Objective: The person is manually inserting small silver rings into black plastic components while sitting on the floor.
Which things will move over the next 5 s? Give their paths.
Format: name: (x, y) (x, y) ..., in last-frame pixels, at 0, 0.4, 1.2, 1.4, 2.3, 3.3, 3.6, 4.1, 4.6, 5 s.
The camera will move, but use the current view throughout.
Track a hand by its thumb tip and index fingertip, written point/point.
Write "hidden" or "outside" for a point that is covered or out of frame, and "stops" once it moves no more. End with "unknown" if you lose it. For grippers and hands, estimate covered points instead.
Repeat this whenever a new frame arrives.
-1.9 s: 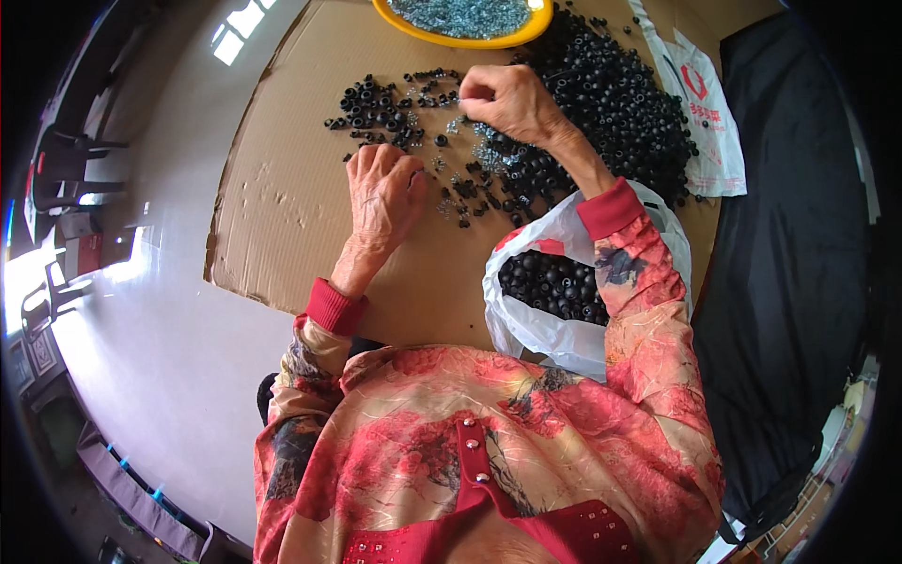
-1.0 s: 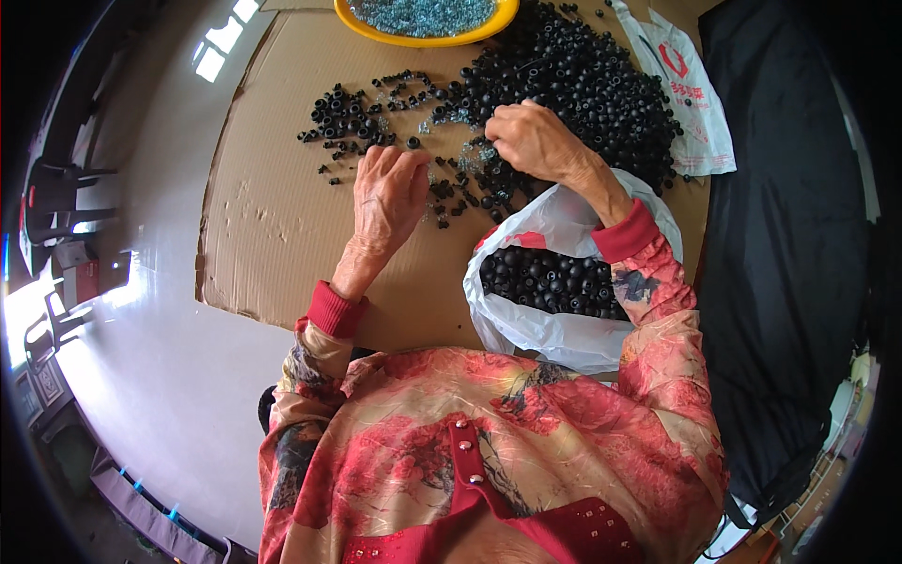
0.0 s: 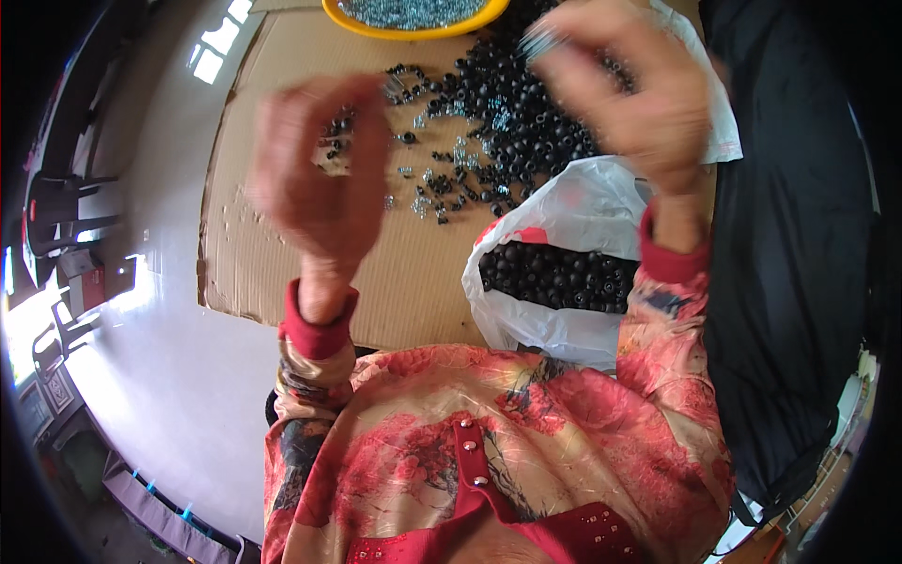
black plastic bead component: hidden hidden hidden hidden (458, 131) (348, 139) (350, 139) (360, 140) stops
left hand: (370, 104)/(376, 80) (430, 152)/(437, 141) (515, 243)/(512, 225) (495, 187)/(496, 177) (450, 138)/(462, 121) (339, 153)/(345, 128) (342, 154)/(348, 128) (343, 154)/(360, 125) stops
right hand: (550, 61)/(543, 35) (527, 91)/(525, 86) (531, 131)/(530, 124) (511, 124)/(510, 115) (474, 144)/(455, 120) (476, 142)/(477, 138) (476, 143)/(485, 143) (483, 116)/(476, 114) (465, 110)/(457, 108) (455, 116)/(448, 116)

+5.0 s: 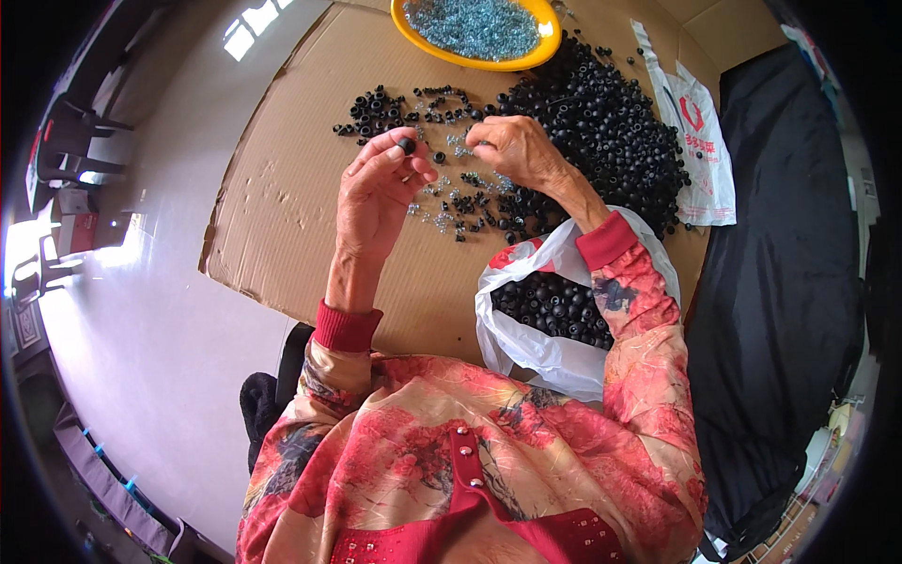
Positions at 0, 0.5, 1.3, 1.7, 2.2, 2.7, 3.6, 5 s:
black plastic bead component: (406, 145) (406, 145) (411, 157) (374, 147) (393, 151) (389, 150) (381, 149) (417, 123)
left hand: (390, 151)/(407, 130) (390, 151)/(406, 132) (400, 162)/(414, 149) (363, 152)/(374, 136) (384, 155)/(396, 140) unknown
right hand: (484, 143)/(477, 141) (477, 147)/(472, 141) (493, 130)/(489, 125) (453, 173)/(448, 168) (456, 133)/(454, 128) (441, 135)/(430, 131) (448, 176)/(440, 171) (507, 126)/(507, 121)

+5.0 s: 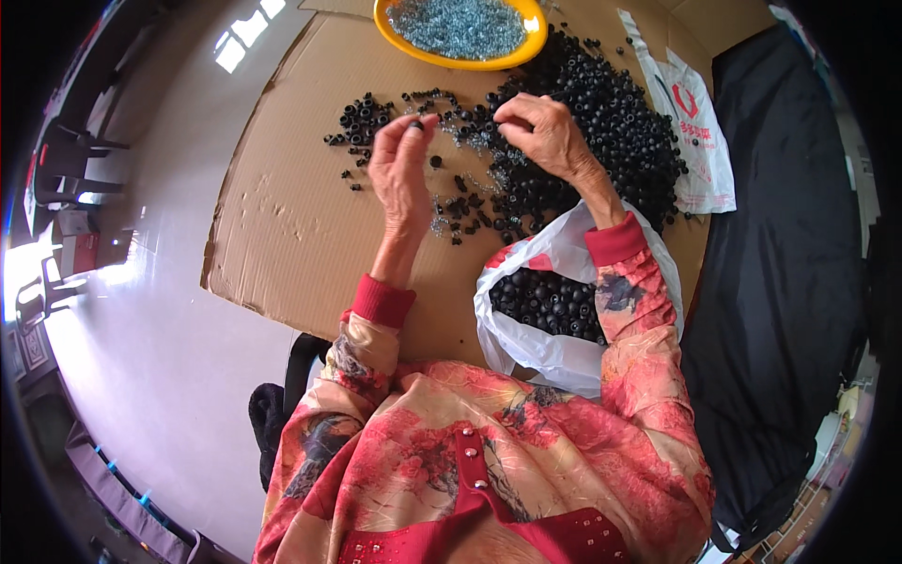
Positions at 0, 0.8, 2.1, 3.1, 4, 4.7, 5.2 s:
black plastic bead component: (416, 127) (389, 136) (399, 143) (422, 158) (417, 149) (412, 146) (430, 148)
left hand: (412, 130)/(415, 118) (380, 142)/(385, 125) (397, 146)/(399, 136) (427, 167)/(424, 155) (419, 157)/(419, 145) (404, 151)/(413, 138) (414, 151)/(435, 132)
right hand: (506, 124)/(506, 119) (507, 150)/(506, 152) (483, 137)/(475, 138) (494, 126)/(485, 123) (480, 134)/(478, 130) (462, 154)/(468, 149) (453, 145)/(457, 140)

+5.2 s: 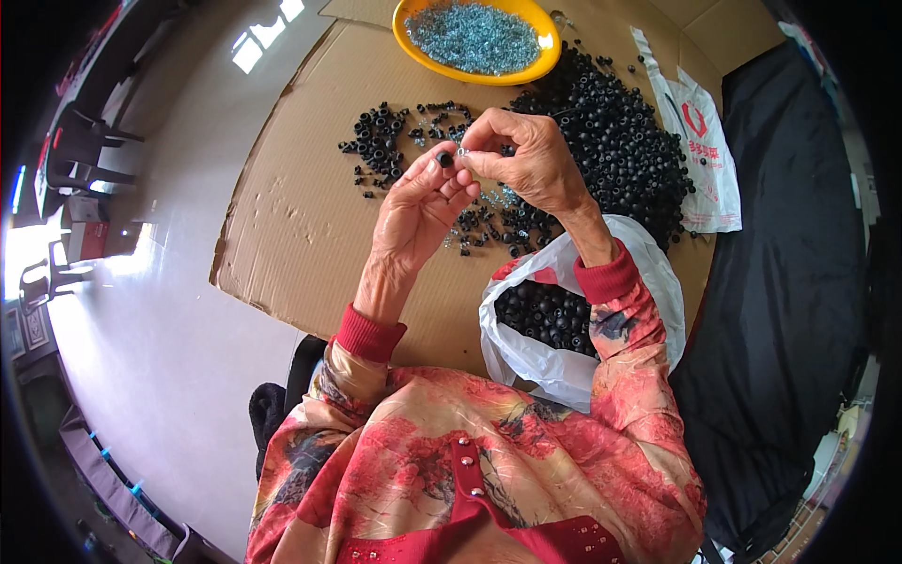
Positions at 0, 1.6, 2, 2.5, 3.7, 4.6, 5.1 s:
black plastic bead component: (444, 159) (428, 146) (407, 144) (412, 148) (398, 149) (405, 154) (410, 149)
small silver ring: (461, 152) (431, 145) hidden hidden hidden hidden hidden
left hand: (428, 161)/(450, 143) (414, 149)/(429, 132) (390, 151)/(408, 135) (397, 155)/(414, 139) (385, 157)/(400, 141) (394, 160)/(406, 144) (395, 156)/(408, 141)
right hand: (467, 157)/(471, 152) (441, 137)/(434, 131) (456, 169)/(462, 167) (486, 148)/(487, 146) (458, 158)/(457, 153) (584, 45)/(580, 47) (521, 148)/(511, 143)

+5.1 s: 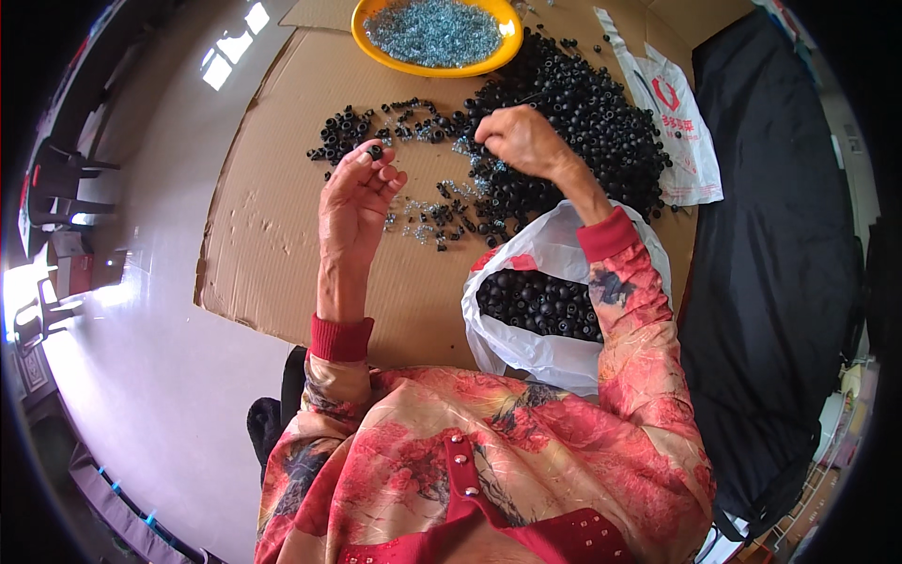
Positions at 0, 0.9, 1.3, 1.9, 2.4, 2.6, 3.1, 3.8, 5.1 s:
black plastic bead component: (375, 151) (370, 154) (296, 155) (317, 154) (350, 154) (366, 153) (444, 170) (406, 161) (392, 162)
left hand: (361, 159)/(373, 143) (356, 163)/(369, 146) (285, 166)/(295, 149) (305, 163)/(316, 147) (337, 163)/(348, 147) (354, 161)/(368, 146) (433, 170)/(447, 165) (394, 165)/(406, 155) (379, 167)/(393, 156)
right hand: (488, 137)/(477, 134) (484, 138)/(469, 140) (413, 148)/(407, 145) (383, 157)/(383, 150) (453, 152)/(453, 156) (557, 47)/(541, 46) (503, 152)/(487, 153) (477, 180)/(476, 175) (485, 151)/(480, 146)

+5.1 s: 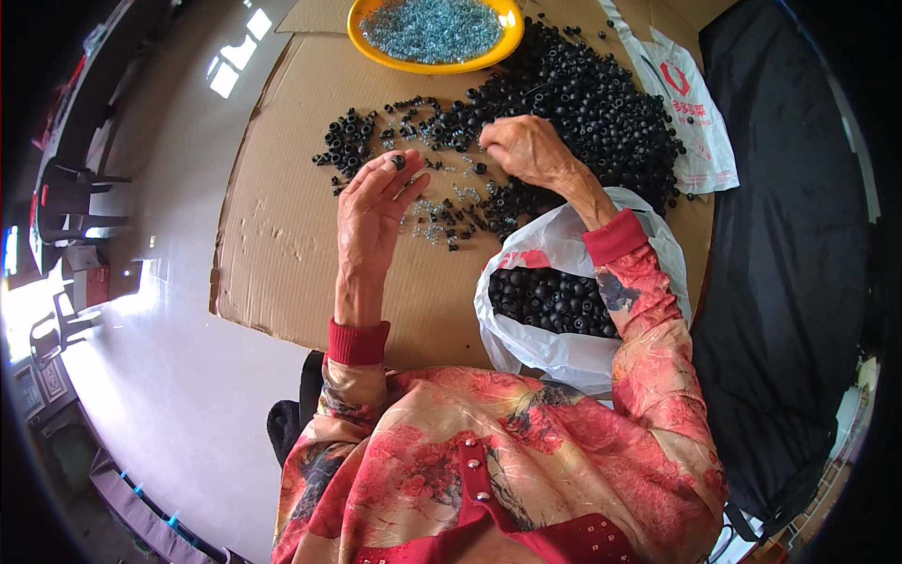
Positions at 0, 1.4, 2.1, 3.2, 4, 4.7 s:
black plastic bead component: (397, 161) (363, 157) (382, 155) (369, 155) stops
left hand: (385, 167)/(399, 155) (350, 166)/(364, 150) (369, 163)/(383, 149) (357, 164)/(371, 150) unknown
right hand: (494, 145)/(489, 139) (496, 133)/(488, 130) (489, 170)/(492, 167) (498, 137)/(490, 136) (506, 122)/(501, 124) (568, 37)/(554, 35)

